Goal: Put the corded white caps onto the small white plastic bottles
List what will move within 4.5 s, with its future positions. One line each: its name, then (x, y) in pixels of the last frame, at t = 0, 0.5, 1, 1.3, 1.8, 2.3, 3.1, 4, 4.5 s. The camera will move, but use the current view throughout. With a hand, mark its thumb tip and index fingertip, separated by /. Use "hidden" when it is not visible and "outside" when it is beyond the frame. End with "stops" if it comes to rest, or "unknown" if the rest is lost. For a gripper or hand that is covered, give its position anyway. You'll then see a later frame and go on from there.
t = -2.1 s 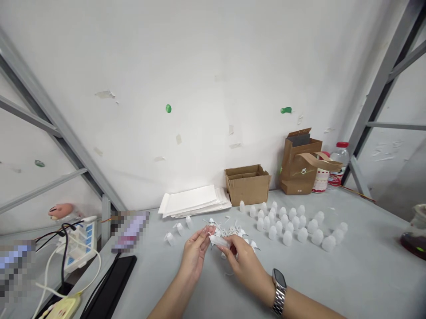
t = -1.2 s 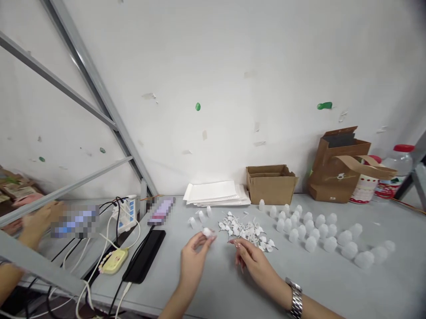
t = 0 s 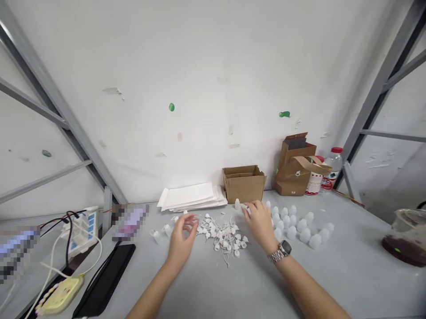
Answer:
small white plastic bottle: (246, 209) (246, 209) (213, 265) (211, 268) (214, 235) (212, 237) (217, 236) (215, 232) (214, 238)
left hand: (196, 222)/(194, 216) (208, 229)/(207, 227) (215, 236)/(217, 235) (218, 235)/(218, 237) (203, 216)/(203, 220) (210, 222)/(209, 222) (215, 227)/(218, 226) (212, 224)/(219, 223) (212, 225)/(223, 228)
right hand: (243, 208)/(243, 207) (248, 205)/(248, 209) (213, 264)/(211, 263) (210, 280)/(207, 269) (213, 243)/(218, 247) (212, 244)/(220, 252) (215, 240)/(221, 243) (215, 231)/(213, 237) (218, 234)/(215, 245)

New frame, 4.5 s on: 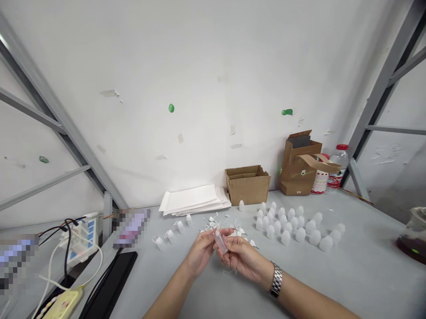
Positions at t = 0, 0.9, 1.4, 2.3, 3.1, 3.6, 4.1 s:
small white plastic bottle: (221, 244) (221, 235) (222, 241) (221, 240) (221, 236) (230, 219) (226, 224)
left hand: (218, 230)/(229, 232) (215, 224)/(226, 224) (218, 229)/(226, 229) (218, 231)/(224, 230) (217, 226)/(223, 223) (207, 226)/(203, 233) (207, 237)/(208, 233)
right hand: (225, 240)/(221, 251) (226, 233)/(221, 245) (225, 238)/(221, 248) (225, 237)/(223, 250) (224, 235)/(223, 247) (234, 222)/(231, 231) (230, 226)/(228, 236)

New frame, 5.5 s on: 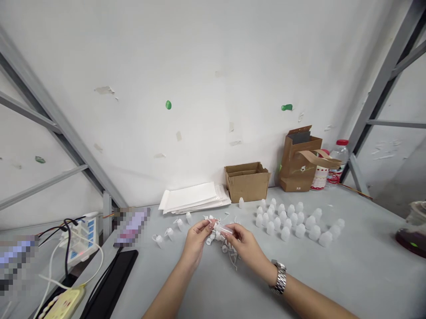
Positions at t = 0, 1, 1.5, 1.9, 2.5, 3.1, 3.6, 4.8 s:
left hand: (214, 223)/(216, 221) (214, 224)/(217, 220) (213, 223)/(216, 220) (218, 227)/(219, 230) (214, 224)/(217, 219) (214, 224)/(217, 220) (210, 221)/(211, 209) (207, 220)/(208, 216)
right hand: (224, 232)/(222, 232) (227, 224)/(227, 240) (226, 225)/(228, 238) (230, 223)/(231, 232) (228, 223)/(228, 237) (224, 231)/(224, 234) (224, 227)/(225, 247) (224, 229)/(225, 243)

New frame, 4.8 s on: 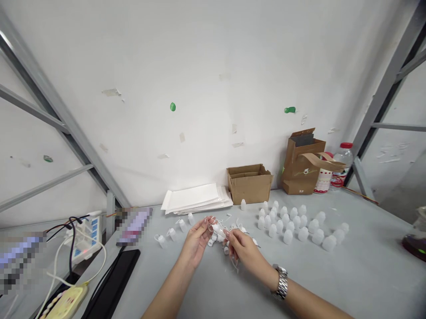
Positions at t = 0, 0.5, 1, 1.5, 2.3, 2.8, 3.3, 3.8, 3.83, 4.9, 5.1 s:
small white plastic bottle: (219, 232) (219, 231) (218, 231) (207, 250) (151, 252) (154, 250) stops
small white plastic bottle: (244, 205) (244, 205) (244, 205) (244, 205) (244, 205) (244, 205) (235, 229) (223, 263) (221, 263) (230, 223) (230, 223)
corded white cap: (215, 228) (215, 228) (215, 228) (203, 249) (149, 250) (153, 246) stops
left hand: (209, 221)/(210, 218) (213, 224)/(215, 221) (211, 227)/(212, 219) (201, 245)/(206, 241) (157, 253)/(147, 242) (163, 247)/(142, 235) (209, 239)/(209, 234) (221, 231)/(223, 228) (221, 231)/(223, 228) (208, 217)/(212, 216) (210, 219)/(213, 219)
right hand: (226, 231)/(227, 245) (226, 234)/(230, 247) (225, 234)/(228, 247) (217, 252)/(222, 266) (216, 256)/(210, 258) (223, 240)/(218, 238) (241, 202)/(241, 203) (226, 265)/(221, 263) (226, 270)/(220, 268) (229, 229)/(229, 230) (228, 229)/(229, 231)

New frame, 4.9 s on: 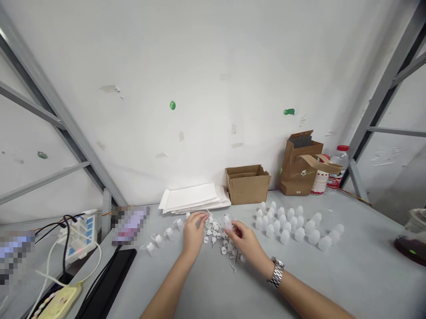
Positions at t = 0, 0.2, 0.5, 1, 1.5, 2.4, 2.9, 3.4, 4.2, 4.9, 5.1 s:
small white plastic bottle: (228, 223) (227, 223) (221, 234) (220, 233) (223, 230) (224, 232) (222, 226) (224, 229) stops
corded white cap: (208, 215) (208, 219) (205, 220) (214, 224) (219, 223) (220, 224) (217, 220) (219, 223) stops
left hand: (206, 217)/(210, 215) (208, 219)/(211, 219) (204, 212)/(205, 215) (216, 219)/(214, 222) (218, 220)/(222, 220) (221, 223)/(227, 224) (217, 220)/(221, 219) (219, 222)/(223, 219) (217, 219)/(223, 218) (218, 221)/(224, 222) (218, 221)/(224, 222)
right hand: (226, 229)/(226, 230) (226, 229)/(227, 231) (223, 239)/(223, 237) (224, 237)/(223, 234) (221, 234)/(222, 237) (223, 235)/(223, 246) (224, 230)/(223, 236) (223, 229)/(224, 237) (225, 229)/(223, 238) stops

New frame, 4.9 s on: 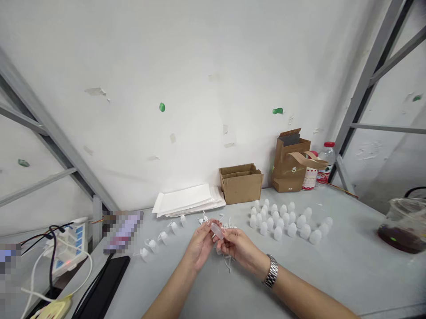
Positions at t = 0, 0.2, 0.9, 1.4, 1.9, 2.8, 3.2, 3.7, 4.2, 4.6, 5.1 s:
small white plastic bottle: (217, 231) (217, 231) (215, 228) (217, 232) (216, 230) (217, 234) (216, 229) (223, 214) (227, 211) (227, 214) (220, 229)
corded white cap: (213, 226) (213, 226) (211, 223) (213, 227) (211, 224) (213, 228) (212, 223) (206, 220) hidden hidden hidden
left hand: (212, 221)/(218, 222) (212, 221)/(218, 222) (216, 225)/(218, 217) (212, 223)/(217, 218) (210, 220)/(217, 216) (214, 224)/(217, 218) (210, 220)/(217, 217) (213, 228)/(212, 225) (222, 255)/(224, 248) (221, 242)/(221, 239) (214, 224)/(211, 222)
right hand: (221, 229)/(216, 241) (221, 230)/(217, 240) (219, 229)/(219, 240) (218, 230)/(219, 244) (220, 227)/(218, 243) (216, 234)/(218, 244) (216, 232)/(217, 243) (227, 219)/(224, 228) (231, 216)/(227, 222) (228, 219)/(227, 223) (221, 233)/(222, 232)

